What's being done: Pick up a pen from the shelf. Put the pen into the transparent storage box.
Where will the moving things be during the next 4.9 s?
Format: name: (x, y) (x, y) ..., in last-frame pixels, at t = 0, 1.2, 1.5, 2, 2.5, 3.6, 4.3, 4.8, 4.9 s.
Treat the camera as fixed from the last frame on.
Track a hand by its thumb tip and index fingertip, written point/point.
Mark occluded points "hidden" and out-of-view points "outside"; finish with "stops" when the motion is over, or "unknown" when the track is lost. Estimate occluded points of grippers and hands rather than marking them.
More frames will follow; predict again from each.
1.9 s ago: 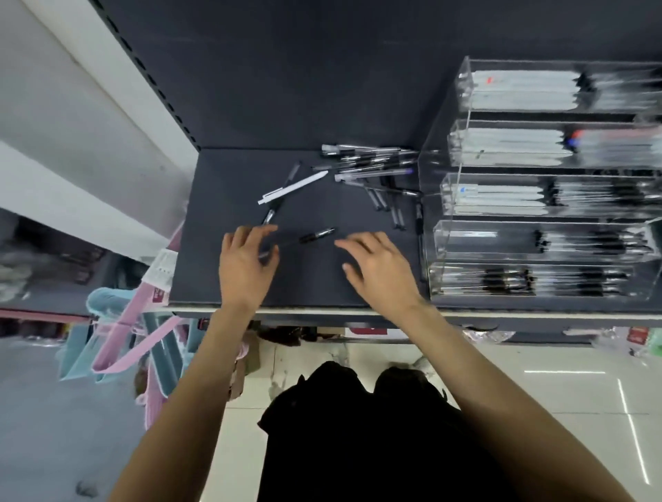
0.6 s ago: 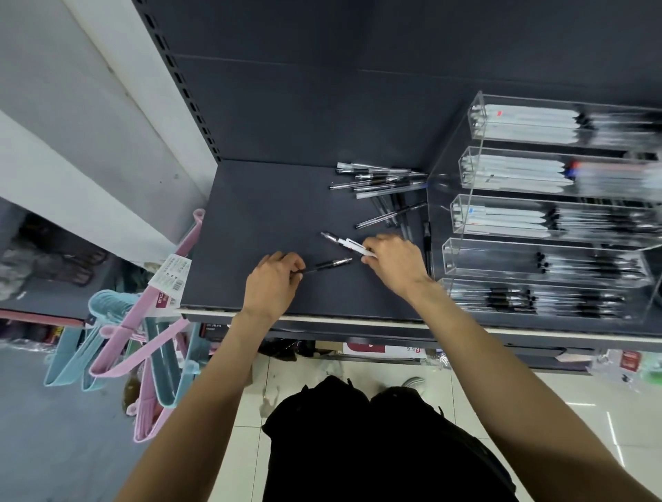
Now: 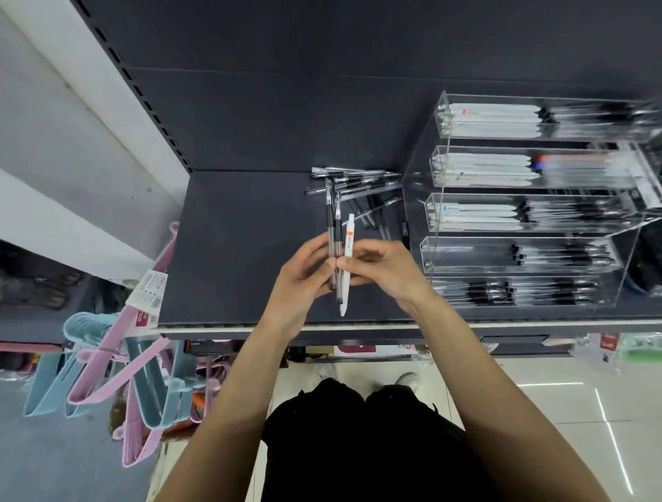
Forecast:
white pen with orange logo: (346, 265) (363, 253) (379, 250) (370, 219) (367, 227) (552, 292) (449, 288) (469, 294) (483, 298)
clear pen with black grip: (331, 230) (352, 243) (369, 240) (344, 222) (352, 225) (538, 282) (510, 285) hidden hidden
clear pen with black grip: (338, 246) (359, 243) (375, 240) (354, 222) (360, 226) (540, 286) (498, 287) (469, 287) (486, 290)
left hand: (335, 260)/(338, 233) (356, 267)/(364, 247) (367, 262)/(376, 244) (360, 238)/(366, 219) (364, 246)/(371, 229) (499, 268)/(492, 275) (399, 279)/(414, 292) (423, 279)/(425, 283) (437, 281)/(436, 284)
right hand: (336, 263)/(334, 255) (399, 215)/(403, 219) (387, 216)/(389, 218) (384, 256)/(386, 256) (363, 275)/(366, 276) (562, 283)/(568, 278) (540, 289)/(544, 280) (511, 291)/(500, 285) (514, 279)/(503, 271)

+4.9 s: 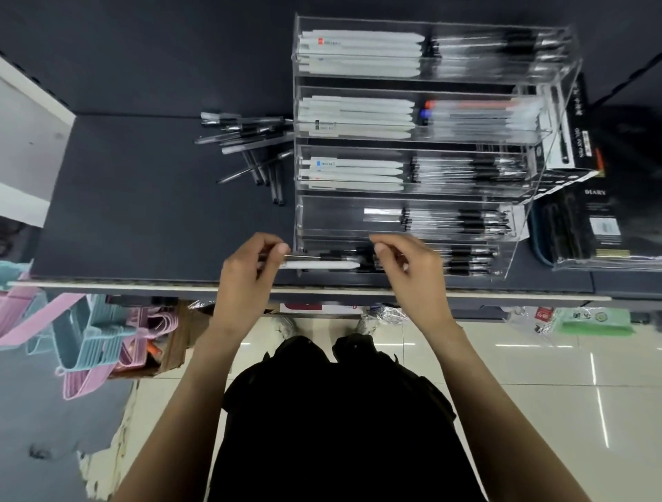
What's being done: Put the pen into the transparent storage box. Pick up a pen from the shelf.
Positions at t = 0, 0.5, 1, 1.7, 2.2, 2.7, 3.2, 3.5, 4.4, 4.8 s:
white pen with orange logo: (313, 265) (301, 263) (303, 253) (322, 229) (400, 83) (356, 99) hidden hidden hidden hidden
clear pen with black grip: (321, 257) (359, 245) (356, 258) hidden hidden hidden hidden hidden hidden hidden
bunch of black gel pens: (250, 139) (250, 139) (250, 139) (250, 139) (250, 139) (250, 139) (250, 139) (250, 139) (252, 159) (252, 156)
frosted pen with blue end: (258, 144) (258, 144) (258, 144) (258, 144) (258, 144) (258, 144) (258, 144) (258, 144) (256, 164) (262, 161)
left hand: (283, 245)/(286, 248) (265, 244)/(269, 244) (279, 255)/(280, 260) (298, 230)/(305, 223) (302, 124)/(265, 76) (291, 133)/(296, 100) (178, 157)/(180, 144) (204, 164)/(189, 122) (235, 182)/(236, 155) (244, 174)/(238, 153)
right hand: (379, 246)/(370, 236) (395, 242)/(391, 238) (387, 252)/(368, 250) (389, 224)/(384, 210) (446, 102)/(447, 94) (406, 110)/(404, 102) (279, 188)/(262, 177) (244, 201)/(253, 162) (260, 200)/(283, 192) (257, 183)/(282, 181)

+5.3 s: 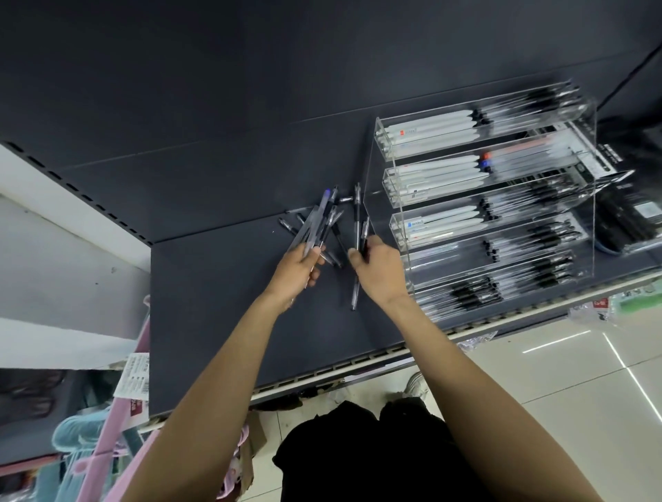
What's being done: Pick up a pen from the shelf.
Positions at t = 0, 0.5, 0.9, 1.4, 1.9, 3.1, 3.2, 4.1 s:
bunch of black gel pens: (316, 236) (307, 255) (314, 270) (311, 260) (322, 257) (353, 279) (355, 283) (415, 245)
frosted pen with blue end: (316, 226) (302, 226) (310, 250) (303, 244) (316, 236) (331, 272) (333, 274) (384, 251)
clear pen with black grip: hidden hidden hidden hidden hidden (360, 286) (363, 291) (480, 213)
left hand: (315, 247)/(326, 250) (310, 262)/(323, 258) (314, 276)/(328, 269) (314, 265)/(323, 254) (318, 268)/(331, 269) (340, 303)/(359, 302) (354, 300)/(368, 300) (411, 265)/(428, 254)
right hand: (353, 247)/(362, 253) (351, 244)/(341, 234) (354, 254)/(340, 242) (325, 280)/(320, 255) (322, 238)/(330, 239) (331, 254)/(330, 255) (335, 261)/(332, 262) (519, 182)/(512, 178)

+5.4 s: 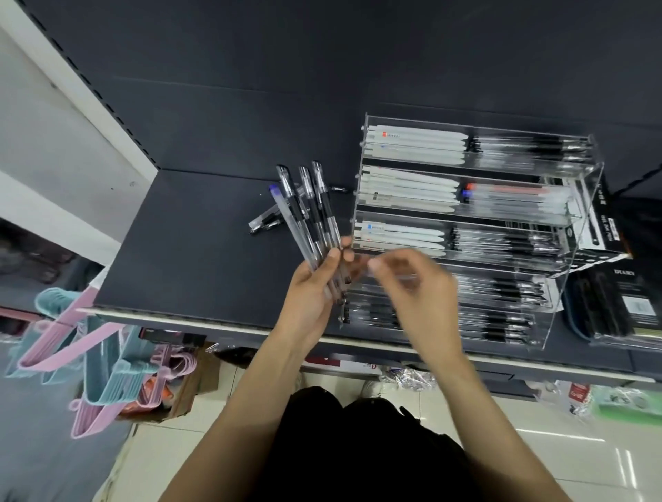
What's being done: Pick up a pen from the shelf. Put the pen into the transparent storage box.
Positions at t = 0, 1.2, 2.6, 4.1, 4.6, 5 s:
bunch of black gel pens: (319, 228) (270, 239) (451, 268) (445, 250) (385, 259) (361, 246)
frosted pen with blue end: (297, 233) (312, 213) (478, 296) hidden hidden hidden
clear pen with black grip: hidden hidden hidden (464, 268) (423, 305) (397, 308)
left hand: (339, 249)/(357, 243) (292, 257)/(306, 242) (440, 294)/(450, 296) (439, 273)/(447, 280) (367, 281)/(383, 283) (344, 269)/(363, 266)
right hand: (368, 261)/(372, 258) (329, 269)/(336, 258) (499, 294)/(500, 282) (507, 260)/(500, 253) (464, 322)/(463, 310) (433, 313)/(428, 307)

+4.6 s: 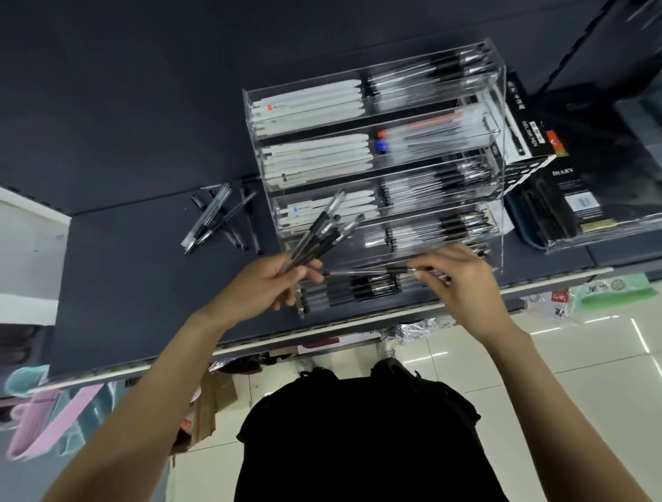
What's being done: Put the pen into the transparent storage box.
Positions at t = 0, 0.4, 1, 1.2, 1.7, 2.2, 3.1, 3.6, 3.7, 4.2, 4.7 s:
bunch of black gel pens: (316, 240) (286, 235) (288, 241) (295, 243) (267, 229) (286, 238) (264, 229) (291, 236) (301, 233) hidden hidden
clear pen with black grip: (372, 271) (350, 282) hidden hidden hidden hidden hidden hidden hidden hidden hidden
clear pen with black grip: hidden hidden hidden (313, 251) (354, 239) (340, 256) hidden hidden hidden hidden hidden
clear pen with black grip: hidden hidden hidden hidden (285, 227) (300, 247) (338, 250) (342, 251) hidden hidden hidden
clear pen with black grip: hidden hidden hidden hidden hidden hidden (270, 235) (297, 247) (304, 246) (361, 241) (348, 241)
clear pen with black grip: hidden hidden hidden hidden hidden hidden (265, 223) (292, 228) (300, 228) (273, 220) (274, 234)
left hand: (304, 268)/(320, 265) (277, 264)/(295, 255) (284, 268)/(295, 242) (288, 271)/(297, 244) (262, 254)/(281, 245) (280, 262)/(288, 258) (256, 252)/(272, 246) (285, 253)/(299, 251) (291, 253)/(304, 256) (265, 243)/(280, 230) (257, 251)/(274, 247)
right hand: (416, 275)/(412, 263) (386, 275)/(379, 271) (386, 245)/(363, 245) (348, 235)/(349, 223) (387, 231)/(390, 224) (373, 236)/(365, 239) (375, 241)/(376, 237) (373, 232)/(367, 234) (366, 224)/(362, 218) (399, 230)/(393, 215) (390, 230)/(389, 226)

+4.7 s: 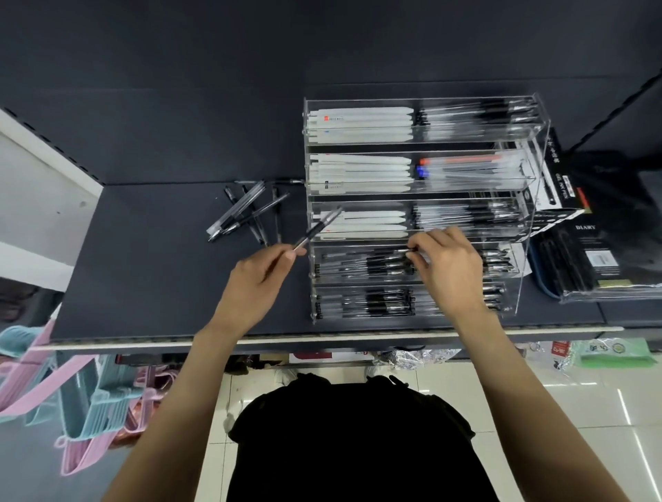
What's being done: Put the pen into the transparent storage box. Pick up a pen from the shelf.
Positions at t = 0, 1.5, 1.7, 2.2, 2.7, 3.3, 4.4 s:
clear pen with black grip: (308, 236) (370, 263) (370, 264) hidden hidden hidden hidden
bunch of frosted and black pens: (240, 210) (240, 210) (240, 210) (240, 210) (242, 204) (238, 231) (225, 239)
left hand: (289, 249)/(305, 248) (338, 283)/(346, 265) (340, 285)/(346, 269) (223, 258)/(225, 240) (238, 219)/(229, 196) (224, 245)/(223, 241) (229, 247)/(246, 240)
right hand: (415, 253)/(415, 249) (408, 268)/(398, 266) (409, 268)/(399, 265) (284, 272)/(271, 264) (256, 237)/(264, 221) (259, 254)/(275, 250) (226, 260)/(232, 243)

